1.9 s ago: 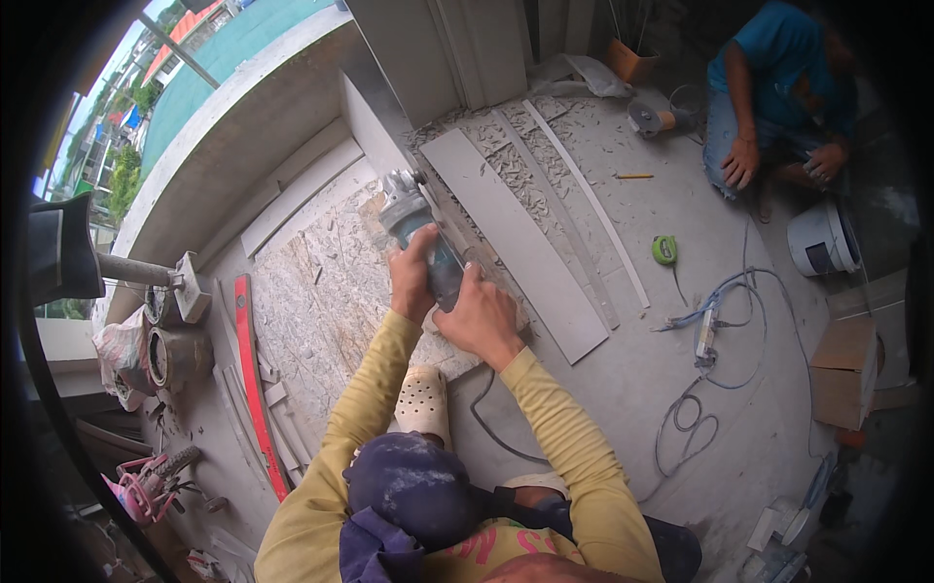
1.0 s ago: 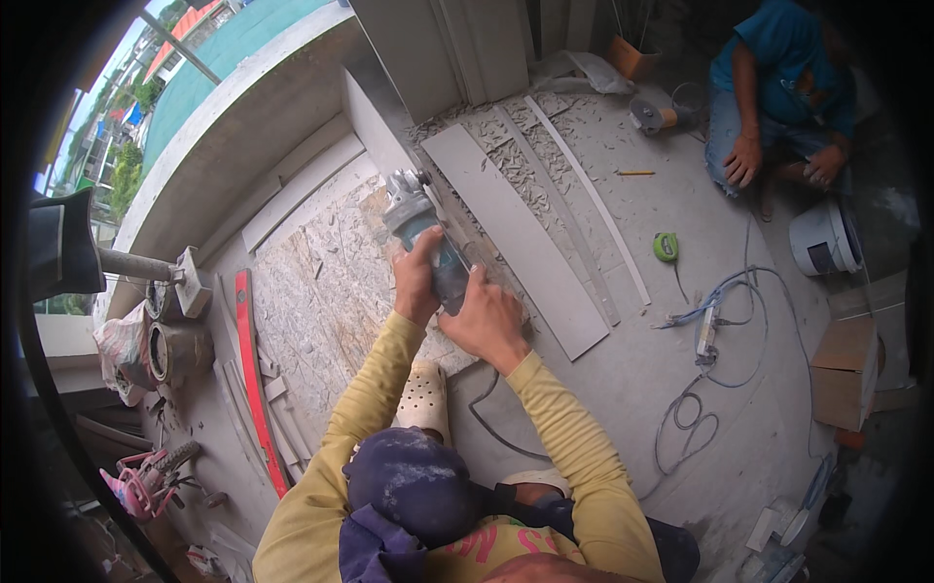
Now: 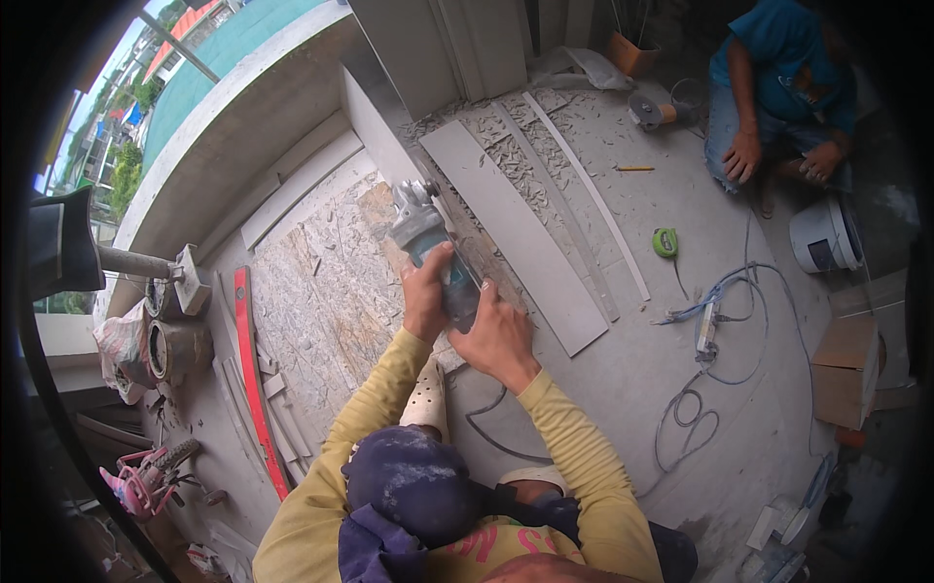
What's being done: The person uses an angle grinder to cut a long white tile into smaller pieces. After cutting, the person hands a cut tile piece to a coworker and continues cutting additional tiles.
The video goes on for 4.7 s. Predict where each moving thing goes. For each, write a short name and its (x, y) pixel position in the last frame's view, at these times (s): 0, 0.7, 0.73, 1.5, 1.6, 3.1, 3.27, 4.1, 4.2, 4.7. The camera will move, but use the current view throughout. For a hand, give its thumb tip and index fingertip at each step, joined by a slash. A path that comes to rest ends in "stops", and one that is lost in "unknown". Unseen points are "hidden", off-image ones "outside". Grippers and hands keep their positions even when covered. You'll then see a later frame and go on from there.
teal angle grinder: (435, 254) (440, 262) (441, 262) (450, 277) (449, 278) (433, 253) (430, 246) (416, 224) (417, 222) (423, 235)
left hand: (447, 247)/(449, 238) (453, 256)/(451, 251) (454, 257)/(450, 251) (464, 272)/(460, 265) (461, 272)/(459, 268) (447, 246)/(446, 242) (442, 239)/(444, 235) (428, 216)/(434, 215) (428, 215)/(434, 214) (431, 222)/(440, 225)
right hand: (455, 328)/(488, 288) (461, 339)/(493, 297) (461, 339)/(493, 298) (469, 353)/(500, 313) (469, 355)/(500, 314) (454, 326)/(486, 290) (451, 320)/(482, 284) (439, 299)/(469, 269) (438, 298)/(469, 268) (446, 311)/(477, 277)

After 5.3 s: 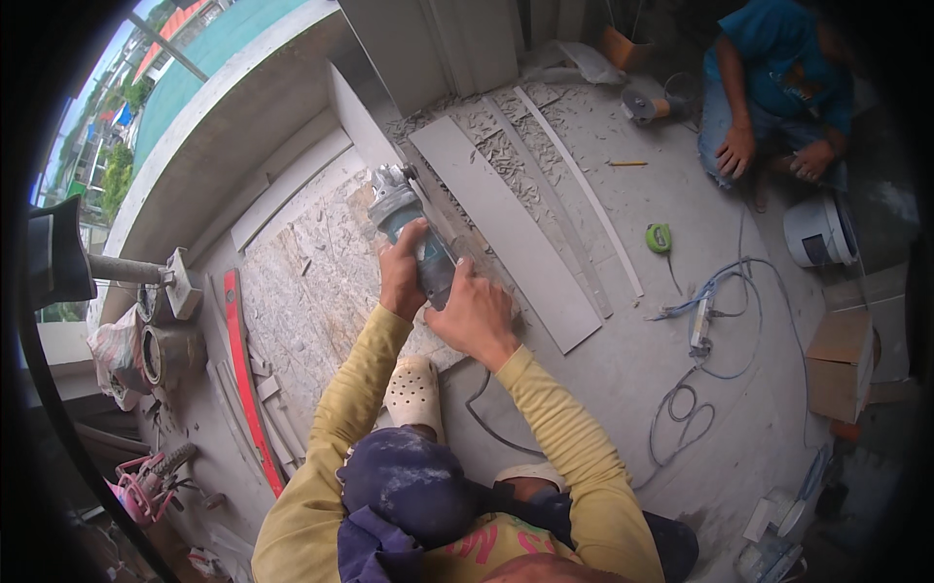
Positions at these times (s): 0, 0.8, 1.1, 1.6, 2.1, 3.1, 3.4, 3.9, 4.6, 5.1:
teal angle grinder: (410, 232) (416, 243) (411, 233) (417, 239) (420, 248) (418, 244) (426, 255) (426, 254) (419, 243) (427, 263)
left hand: (419, 222)/(427, 224) (427, 235)/(432, 233) (418, 223)/(427, 227) (424, 229)/(431, 230) (432, 239)/(436, 237) (428, 232)/(434, 232) (440, 248)/(441, 243) (441, 247)/(442, 244) (429, 232)/(434, 233) (444, 254)/(444, 250)
right hand: (433, 309)/(464, 274) (440, 320)/(471, 285) (434, 310)/(465, 276) (439, 317)/(469, 283) (444, 326)/(476, 289) (442, 320)/(472, 285) (452, 332)/(482, 295) (450, 332)/(481, 295) (441, 319)/(472, 284) (455, 339)/(485, 301)

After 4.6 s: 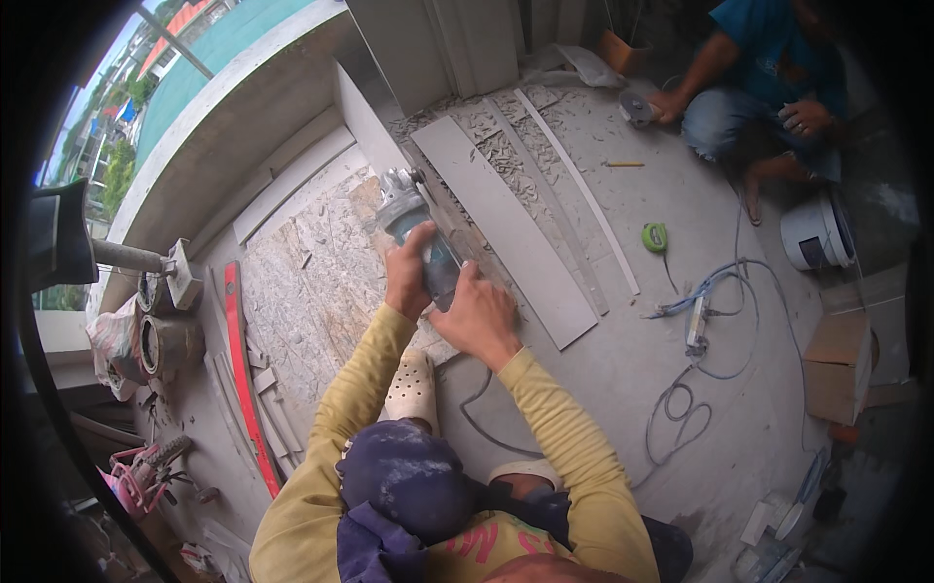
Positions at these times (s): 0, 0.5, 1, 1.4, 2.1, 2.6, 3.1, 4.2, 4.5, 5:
teal angle grinder: (417, 235) (425, 254) (424, 251) (418, 239) (428, 257) (426, 252) (422, 247) (424, 253) (423, 245) (429, 258)
left hand: (427, 225)/(432, 227) (441, 246)/(442, 243) (438, 242)/(441, 243) (429, 229)/(434, 232) (440, 246)/(442, 249) (435, 242)/(439, 243) (434, 236)/(438, 238) (440, 246)/(442, 244) (437, 237)/(441, 236) (446, 249)/(446, 247)
right hand: (438, 310)/(468, 277) (451, 330)/(481, 293) (450, 330)/(480, 293) (442, 317)/(472, 284) (454, 335)/(484, 297) (447, 329)/(479, 293) (445, 324)/(478, 285) (450, 329)/(481, 297) (444, 320)/(478, 288) (456, 335)/(488, 296)

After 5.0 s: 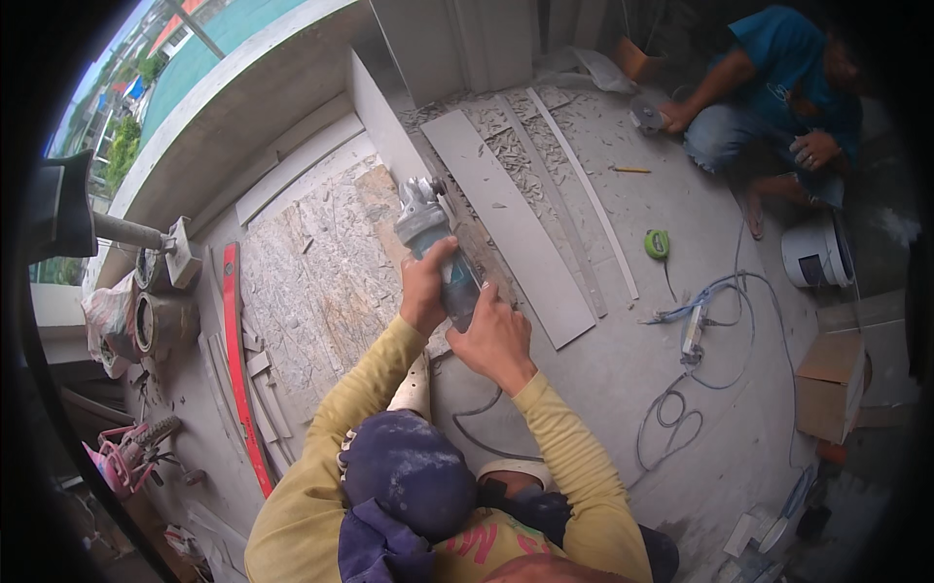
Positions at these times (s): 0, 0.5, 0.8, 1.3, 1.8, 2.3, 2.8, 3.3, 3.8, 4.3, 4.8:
teal angle grinder: (435, 249) (440, 259) (435, 246) (435, 246) (442, 262) (448, 273) (445, 266) (451, 276) (444, 265) (439, 252) (439, 257)
left hand: (452, 241)/(452, 239) (455, 250)/(455, 250) (451, 239)/(451, 238) (451, 237)/(451, 237) (457, 254)/(455, 252) (462, 264)/(461, 263) (459, 258)/(458, 257) (464, 268)/(461, 266) (458, 258)/(456, 256) (455, 246)/(454, 244) (454, 249)/(452, 247)
right hand: (457, 328)/(491, 291) (462, 338)/(495, 302) (457, 324)/(488, 292) (454, 323)/(488, 290) (463, 340)/(495, 303) (465, 350)/(498, 314) (464, 343)/(496, 305) (468, 352)/(500, 311) (464, 342)/(494, 306) (460, 330)/(490, 296) (460, 334)/(492, 298)

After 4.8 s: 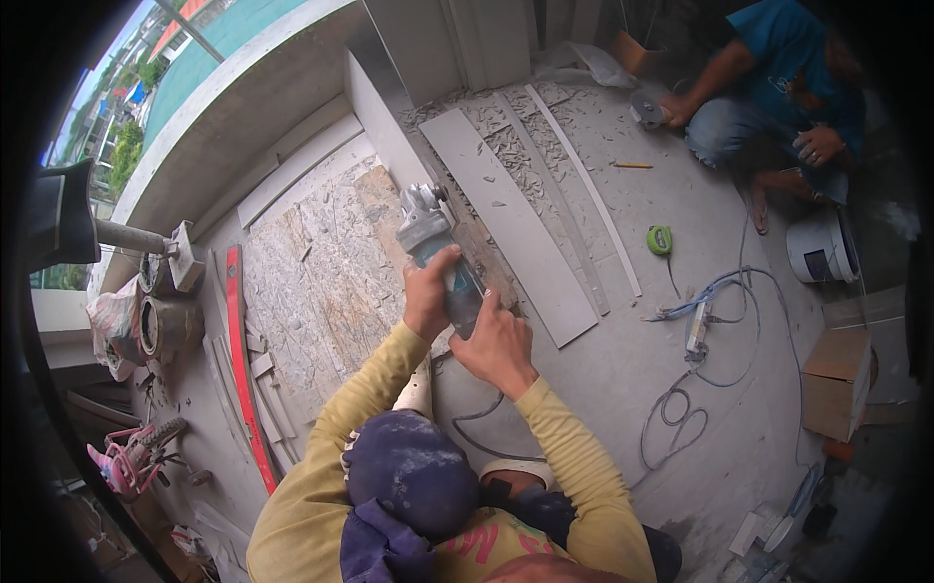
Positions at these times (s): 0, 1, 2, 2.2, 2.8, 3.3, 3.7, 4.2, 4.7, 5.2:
left hand: (453, 248)/(452, 246) (451, 242)/(451, 240) (454, 249)/(454, 250) (454, 248)/(455, 249) (457, 258)/(459, 259) stops

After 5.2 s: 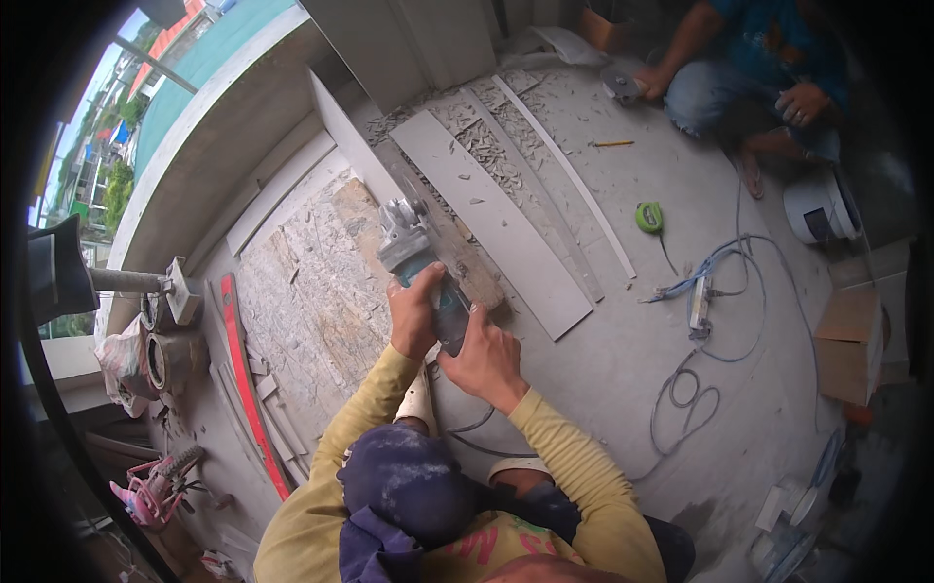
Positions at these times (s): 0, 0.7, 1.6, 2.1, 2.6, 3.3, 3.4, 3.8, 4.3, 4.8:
teal angle grinder: (422, 274) (357, 296) (300, 277) (319, 266) stops
left hand: (435, 265)/(434, 264) (351, 316)/(370, 275) (347, 281)/(344, 283) (354, 272)/(353, 275) (351, 270)/(349, 271) (339, 285)/(320, 281) (339, 284)/(318, 277) (358, 226)/(338, 212) (368, 173)/(354, 170) (347, 139)/(364, 151)
right hand: (445, 350)/(474, 307) (391, 375)/(408, 338) (353, 326)/(364, 297) (361, 310)/(367, 283) (361, 312)/(370, 279) (364, 160)/(383, 143) (369, 166)/(384, 153) (381, 162)/(390, 152) (381, 155)/(388, 148) (371, 157)/(378, 153)

